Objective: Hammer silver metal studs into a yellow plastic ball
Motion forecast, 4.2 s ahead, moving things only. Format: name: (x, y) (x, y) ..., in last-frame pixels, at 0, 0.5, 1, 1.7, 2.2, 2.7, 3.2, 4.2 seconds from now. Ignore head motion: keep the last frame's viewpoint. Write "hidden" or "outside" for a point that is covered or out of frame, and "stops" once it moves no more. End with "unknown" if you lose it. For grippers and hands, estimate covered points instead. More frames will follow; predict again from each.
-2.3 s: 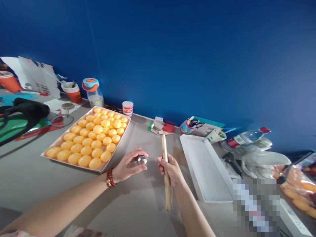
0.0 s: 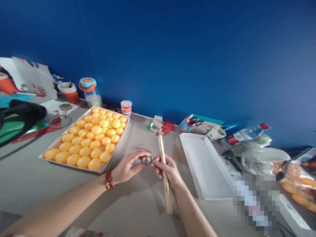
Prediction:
small hammer with wooden handle: (164, 169) (163, 171) (162, 170) (160, 170) stops

